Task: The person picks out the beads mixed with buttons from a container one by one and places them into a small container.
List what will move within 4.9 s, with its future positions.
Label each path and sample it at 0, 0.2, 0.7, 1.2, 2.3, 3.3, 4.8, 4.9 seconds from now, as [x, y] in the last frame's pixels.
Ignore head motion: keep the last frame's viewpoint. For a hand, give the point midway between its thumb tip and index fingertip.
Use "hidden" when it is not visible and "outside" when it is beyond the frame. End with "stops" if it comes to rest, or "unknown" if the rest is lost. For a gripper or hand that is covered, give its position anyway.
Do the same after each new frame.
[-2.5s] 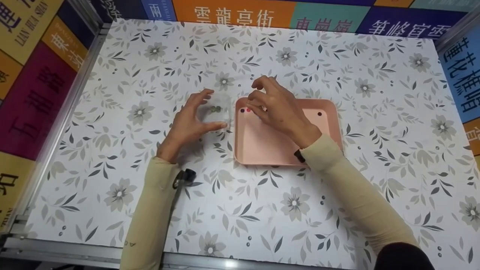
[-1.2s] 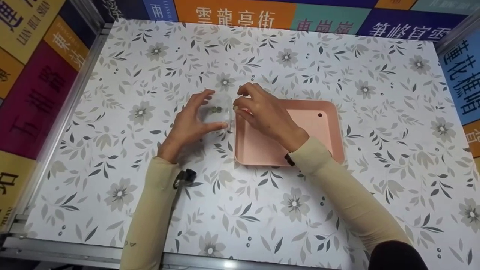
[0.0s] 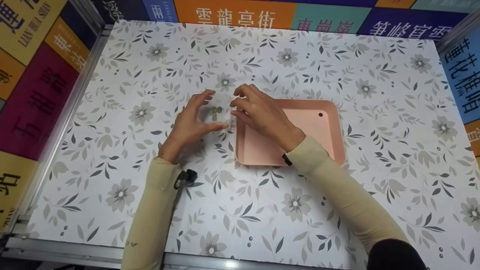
right hand: [236, 107] [237, 107] [241, 107] [246, 107] [267, 100] [267, 109] stops

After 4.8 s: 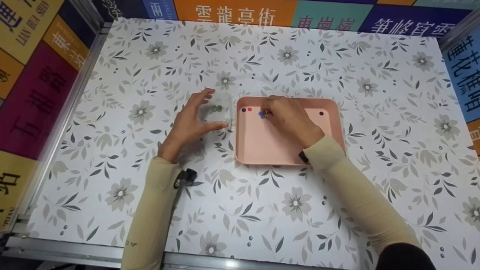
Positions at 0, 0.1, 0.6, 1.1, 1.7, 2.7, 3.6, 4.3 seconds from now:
small bluish bead: [264, 111] [264, 111] [264, 111] [263, 110] [259, 107] [253, 101] [246, 102] [239, 104]
right hand: [267, 110] [267, 110] [265, 110] [265, 109] [262, 106] [256, 100] [249, 100] [242, 102]

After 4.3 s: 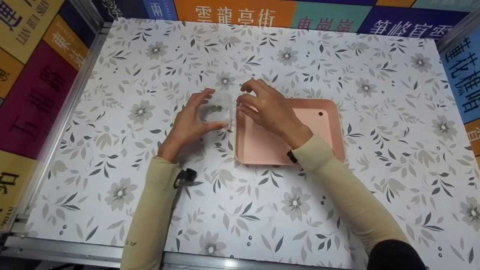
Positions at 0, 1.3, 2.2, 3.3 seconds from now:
small bluish bead: [239, 104] [226, 110] [226, 117] [226, 117]
right hand: [242, 102] [230, 108] [232, 108] [271, 94]

